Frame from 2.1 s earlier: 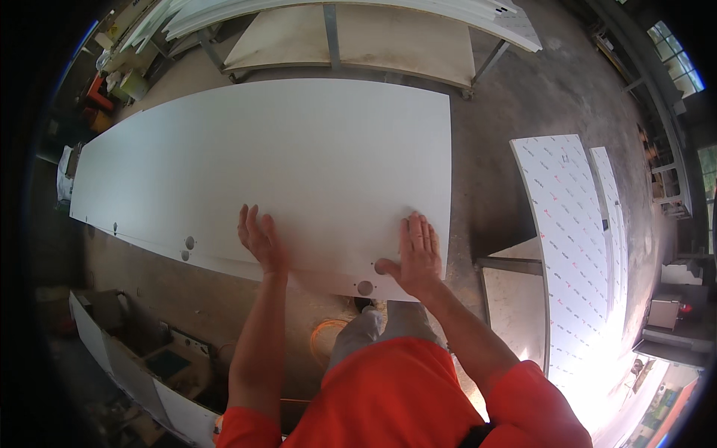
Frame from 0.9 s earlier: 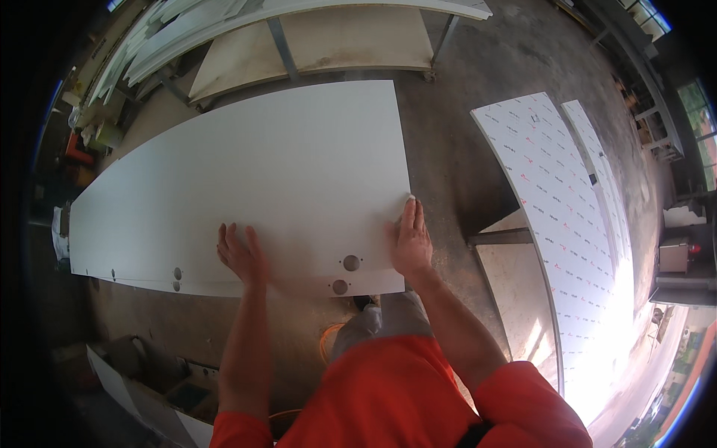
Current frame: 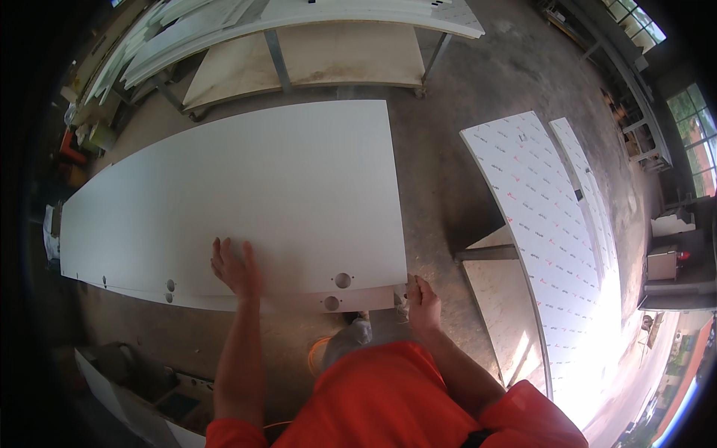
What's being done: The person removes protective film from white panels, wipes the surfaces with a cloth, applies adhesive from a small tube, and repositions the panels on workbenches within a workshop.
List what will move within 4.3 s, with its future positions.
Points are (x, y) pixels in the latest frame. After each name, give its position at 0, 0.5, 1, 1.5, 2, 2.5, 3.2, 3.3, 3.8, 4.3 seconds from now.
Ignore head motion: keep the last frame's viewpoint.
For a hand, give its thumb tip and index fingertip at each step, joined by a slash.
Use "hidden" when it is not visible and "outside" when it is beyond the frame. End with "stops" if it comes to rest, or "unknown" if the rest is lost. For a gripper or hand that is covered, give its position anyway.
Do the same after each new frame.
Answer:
off-white wiping cloth: (411, 287) (355, 225) (210, 227) (143, 243) (92, 266) (61, 275) (58, 256) stops
left hand: (246, 245)/(226, 239) (255, 265)/(233, 260) (236, 387)/(230, 391) unknown
right hand: (416, 283)/(417, 274) (348, 243)/(354, 213) (214, 247)/(205, 217) (148, 258)/(140, 238) (91, 266)/(91, 262) (58, 269)/(59, 272) (54, 249)/(55, 252) stops

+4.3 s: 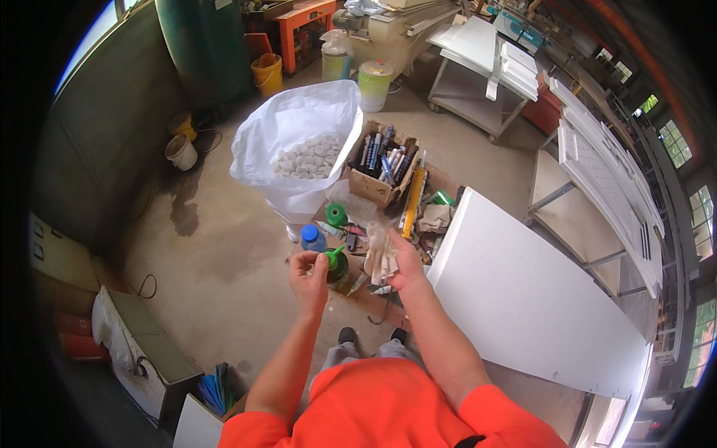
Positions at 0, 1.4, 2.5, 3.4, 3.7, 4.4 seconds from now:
off-white wiping cloth: (380, 255) (458, 240) (534, 236) (466, 286) (561, 272) (431, 330)
left hand: (321, 257)/(316, 256) (420, 320)/(421, 307) (418, 323)/(416, 308) (405, 314)/(405, 302) (409, 311)/(409, 300) (362, 325)/(362, 315)
right hand: (389, 230)/(376, 230) (437, 266)/(445, 235) (515, 241)/(534, 232) (464, 306)/(485, 274) (539, 261)/(557, 262) (398, 356)/(419, 331)

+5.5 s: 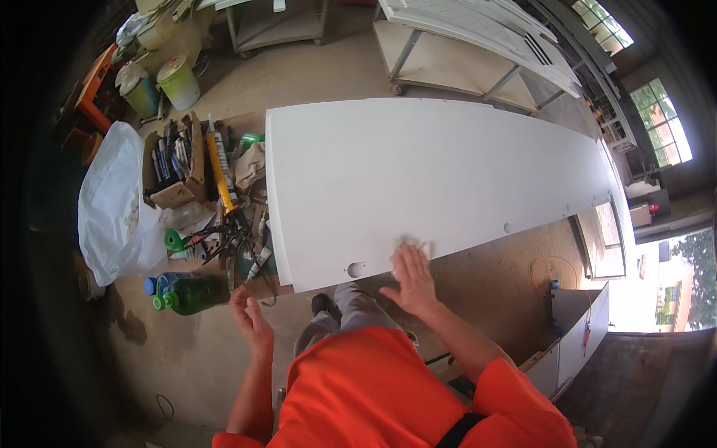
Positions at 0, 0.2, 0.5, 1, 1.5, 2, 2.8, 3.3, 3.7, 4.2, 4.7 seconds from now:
off-white wiping cloth: (413, 249) (490, 232) (415, 247) (476, 239) (507, 224) (522, 190) (514, 121) (472, 108) (418, 104) (421, 148) (498, 176)
left hand: (249, 300)/(244, 290) (271, 274)/(265, 262) (322, 215)/(314, 200) (299, 218)/(286, 205) (294, 220)/(280, 208) (300, 225)/(287, 212) (341, 179)/(329, 167) (339, 184)/(328, 170) (337, 179)/(328, 163) (333, 180)/(325, 166) (423, 164)/(421, 147)
right hand: (382, 288)/(399, 251) (450, 245)/(479, 226) (386, 286)/(406, 250) (464, 264)/(479, 237) (492, 247)/(504, 222) (499, 203)/(515, 186) (486, 118)/(499, 111) (451, 121)/(459, 107) (402, 124)/(410, 101) (421, 185)/(417, 148) (481, 197)/(492, 174)

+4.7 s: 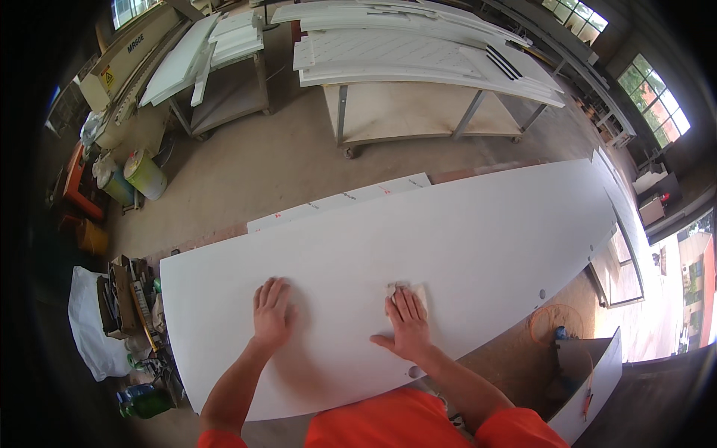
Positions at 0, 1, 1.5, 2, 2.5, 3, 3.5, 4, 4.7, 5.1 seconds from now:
off-white wiping cloth: (408, 292) (485, 305) (445, 328) (519, 299) (588, 251) (564, 224) (518, 186) (413, 206) (554, 160) (529, 163)
left hand: (291, 306)/(285, 287) (383, 234)/(379, 216) (370, 230)/(361, 210) (366, 229)/(359, 210) (349, 228)/(339, 210) (364, 233)/(349, 217) (368, 240)/(356, 224) (366, 239)/(356, 222) (474, 223)/(458, 205) (468, 226)/(453, 209)
right hand: (379, 328)/(398, 292) (457, 333)/(481, 305) (432, 361)/(442, 326) (497, 317)/(515, 296) (570, 254)/(581, 250) (542, 242)/(553, 227) (503, 202)/(514, 184) (417, 239)/(409, 207) (542, 165)/(548, 157) (521, 175)/(518, 162)

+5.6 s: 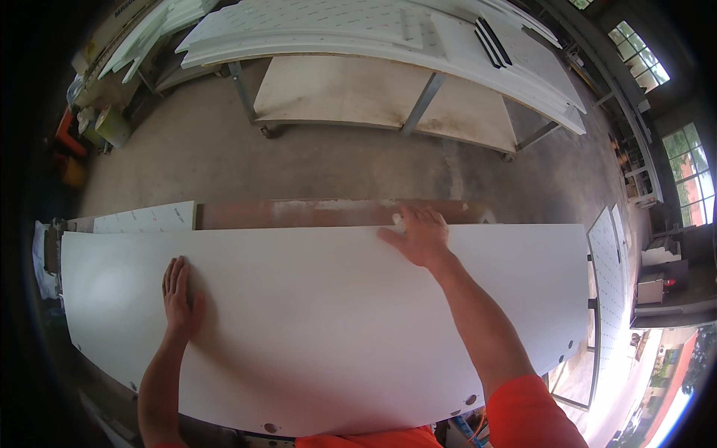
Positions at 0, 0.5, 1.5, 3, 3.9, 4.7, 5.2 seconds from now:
off-white wiping cloth: (410, 218) (229, 219) (366, 367) (474, 385) (588, 286) (592, 259) (589, 250)
left hand: (197, 293)/(185, 265) (195, 288)/(186, 262) (365, 261)/(362, 221) (375, 259)/(345, 229) (501, 249)/(495, 221) (489, 242)/(489, 227) (495, 241)/(492, 225)
right hand: (378, 235)/(402, 213) (189, 256)/(210, 207) (329, 399)/(356, 367) (450, 417)/(463, 384) (569, 292)/(583, 277) (568, 263)/(580, 253) (570, 250)/(581, 244)

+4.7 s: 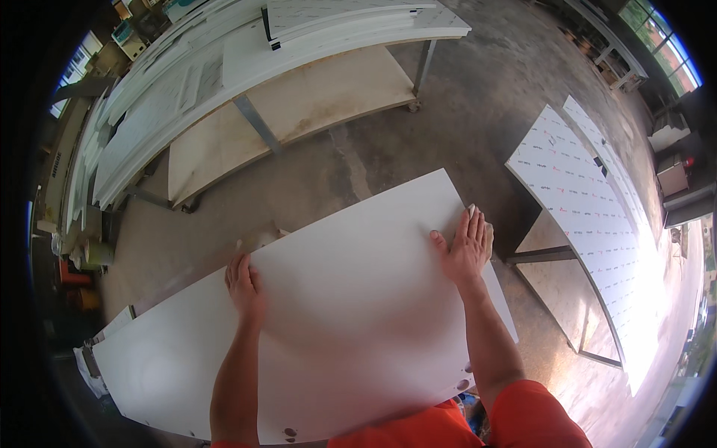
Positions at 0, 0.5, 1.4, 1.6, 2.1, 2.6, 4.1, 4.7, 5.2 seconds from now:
off-white wiping cloth: (475, 216) (472, 201) (222, 263) (244, 246) hidden hidden (234, 283) (156, 306) hidden
left hand: (250, 272)/(246, 256) (256, 267)/(247, 252) (200, 354)/(185, 347) (200, 359)/(185, 351) (203, 356)/(187, 349) (202, 355)/(185, 347) (209, 349)/(194, 340) (208, 422)/(190, 410) (178, 438)/(172, 434)
right hand: (410, 246)/(446, 215) (425, 217)/(458, 195) (205, 307)/(207, 261) (228, 290)/(233, 245) (314, 222)/(322, 219) (234, 257)/(238, 257) (226, 316)/(225, 277) (156, 325)/(153, 297) unknown

